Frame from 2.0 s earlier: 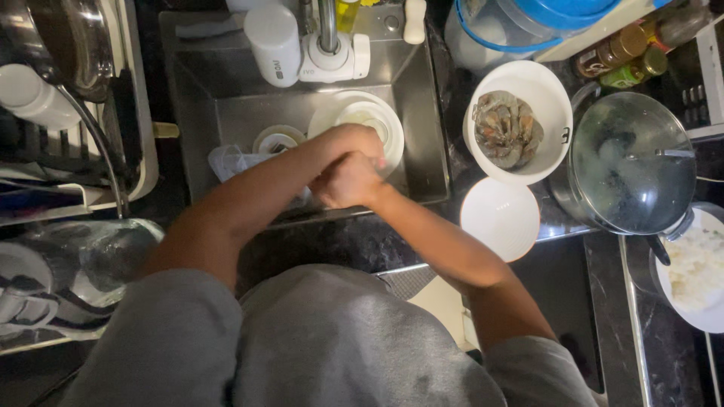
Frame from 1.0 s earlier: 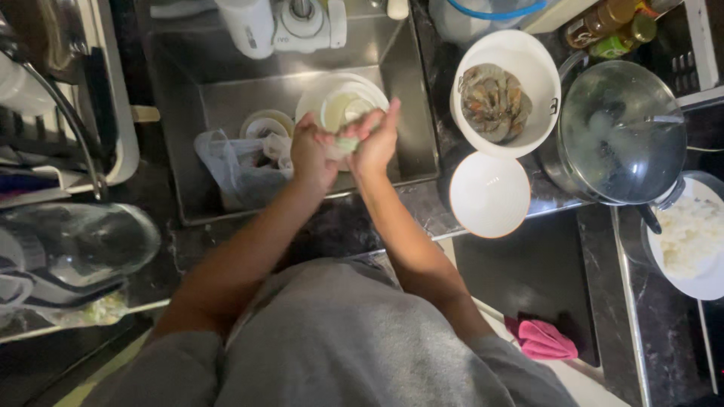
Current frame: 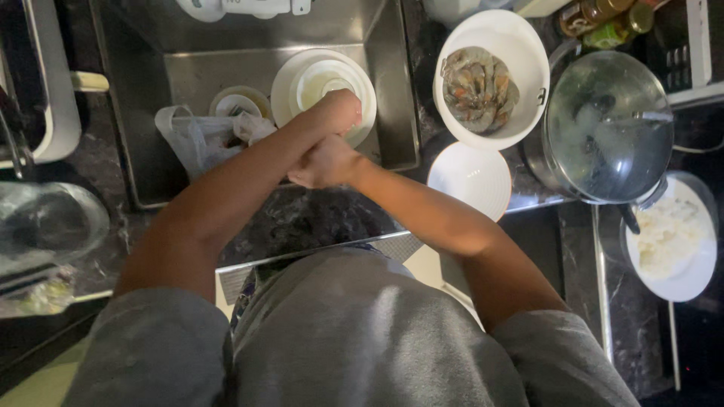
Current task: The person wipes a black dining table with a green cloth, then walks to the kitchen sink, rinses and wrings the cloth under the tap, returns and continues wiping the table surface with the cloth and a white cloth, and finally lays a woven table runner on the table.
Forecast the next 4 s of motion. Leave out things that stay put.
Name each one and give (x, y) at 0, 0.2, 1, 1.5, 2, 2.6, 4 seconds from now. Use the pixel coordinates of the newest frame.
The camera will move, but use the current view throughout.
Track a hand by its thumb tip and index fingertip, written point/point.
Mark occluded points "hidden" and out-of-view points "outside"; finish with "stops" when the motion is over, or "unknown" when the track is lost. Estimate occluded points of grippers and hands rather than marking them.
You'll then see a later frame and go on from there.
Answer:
green and white cleaning cloth: hidden hidden (315, 122) (359, 203) (405, 379) outside outside
left hand: (363, 118)/(365, 120) (359, 113)/(361, 115) (346, 98)/(360, 98) (348, 190)/(392, 162) (397, 375)/(408, 371) outside outside
right hand: (282, 174)/(278, 168) (270, 165)/(269, 153) (271, 146)/(277, 145) (397, 207)/(385, 191) (456, 391)/(424, 375) outside outside

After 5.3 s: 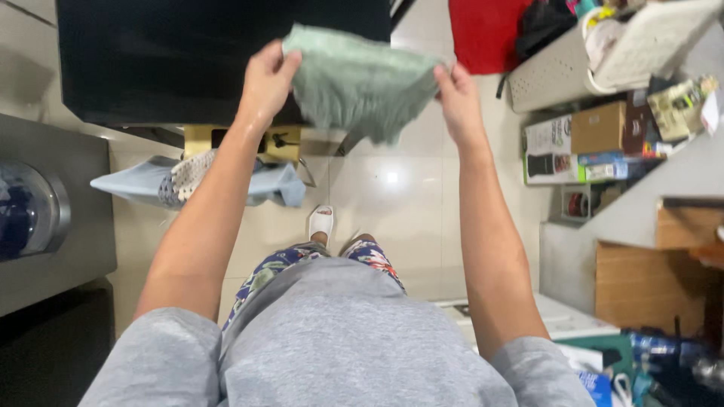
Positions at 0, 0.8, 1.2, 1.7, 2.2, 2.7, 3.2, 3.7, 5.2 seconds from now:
green and white cleaning cloth: (360, 86) (341, 73) (319, 78) (168, 75) (73, 43) (174, 28) (277, 41) (341, 18) outside
left hand: (301, 53)/(302, 61) (392, 91)/(386, 58) (366, 84)/(356, 57) (215, 64)/(194, 42) (98, 19)/outside (225, 17)/outside (324, 33)/(308, 6) (392, 14)/outside outside
right hand: (435, 56)/(424, 53) (402, 79)/(394, 78) (386, 55)/(379, 56) (319, 50)/(312, 54) (241, 39)/(233, 41) (264, 7)/(258, 8) outside outside outside

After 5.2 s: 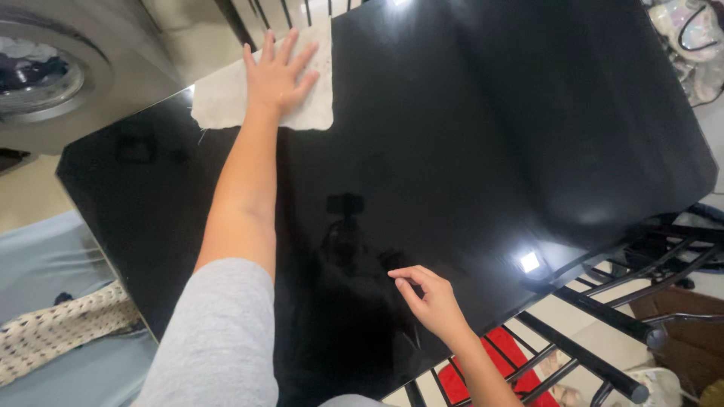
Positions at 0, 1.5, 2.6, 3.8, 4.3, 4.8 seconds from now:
green and white cleaning cloth: (271, 81) (449, 290) (454, 217) (396, 73) (442, 36) (532, 223)
left hand: (319, 71)/(318, 38) (498, 321)/(511, 294) (498, 251)/(504, 226) (507, 235)/(503, 229) (492, 246)/(488, 241) (539, 213)/(532, 206)
right hand: (398, 282)/(393, 273) outside/(563, 406) (560, 266)/(549, 255) (388, 114)/(359, 91) (411, 55)/(407, 17) (527, 264)/(508, 245)

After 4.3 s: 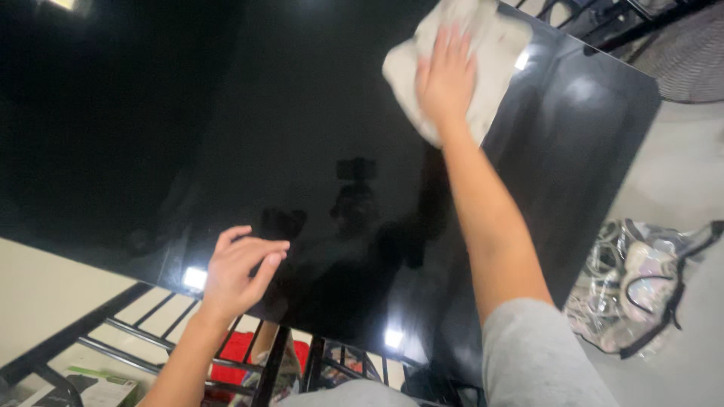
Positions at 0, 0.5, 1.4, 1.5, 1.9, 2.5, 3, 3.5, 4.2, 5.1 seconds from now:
green and white cleaning cloth: (455, 70) (365, 290) (520, 110) (538, 90) (454, 250) (471, 296) (545, 144) (584, 108) (496, 309) (494, 364)
left hand: (280, 255)/(284, 249) (349, 274)/(353, 264) (364, 251)/(373, 239) (363, 252)/(371, 241) (373, 282)/(384, 272) (362, 326)/(375, 319) (418, 294)/(431, 282) (428, 289)/(437, 278) (425, 340)/(439, 334) (406, 400)/(423, 374)
right hand: (417, 58)/(441, 21) (326, 315)/(327, 285) unknown

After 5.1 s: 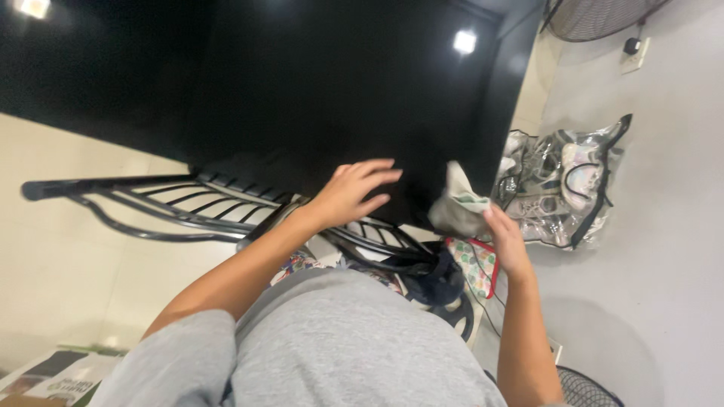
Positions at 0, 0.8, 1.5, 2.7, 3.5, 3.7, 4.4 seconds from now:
green and white cleaning cloth: (458, 206) (340, 185) (370, 164) (367, 182) (364, 194) (366, 198) (343, 33)
left hand: (386, 200)/(397, 175) (317, 185)/(319, 166) (331, 161)/(333, 154) (344, 162)/(342, 159) (306, 192)/(310, 182) (303, 189)/(306, 179) (266, 170)/(271, 160)
right hand: (484, 213)/(474, 203) (367, 166)/(345, 147) (418, 176)/(409, 165) (417, 176)/(412, 167) (344, 215)/(328, 189) (352, 216)/(328, 200) (318, 17)/outside

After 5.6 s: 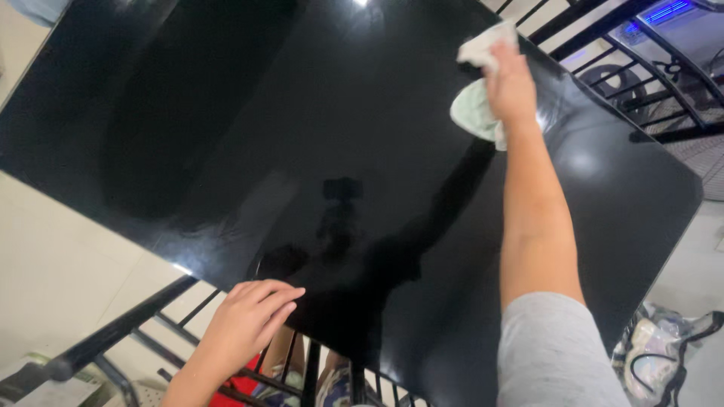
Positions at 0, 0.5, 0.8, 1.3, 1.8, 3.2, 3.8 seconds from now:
green and white cleaning cloth: (484, 88) (367, 168) (354, 344) (540, 103) (387, 218) (568, 165) (416, 385)
left hand: (292, 309)/(298, 292) (323, 288)/(330, 274) (341, 293)/(347, 279) (347, 279)/(353, 264) (368, 291)/(376, 277) (358, 301)/(366, 284) (402, 378)/(411, 363)
right hand: (481, 63)/(489, 35) (356, 187)/(364, 163) (351, 360)/(328, 348) (542, 91)/(542, 70) (369, 256)/(385, 216) (576, 154)/(603, 146) outside/(412, 390)

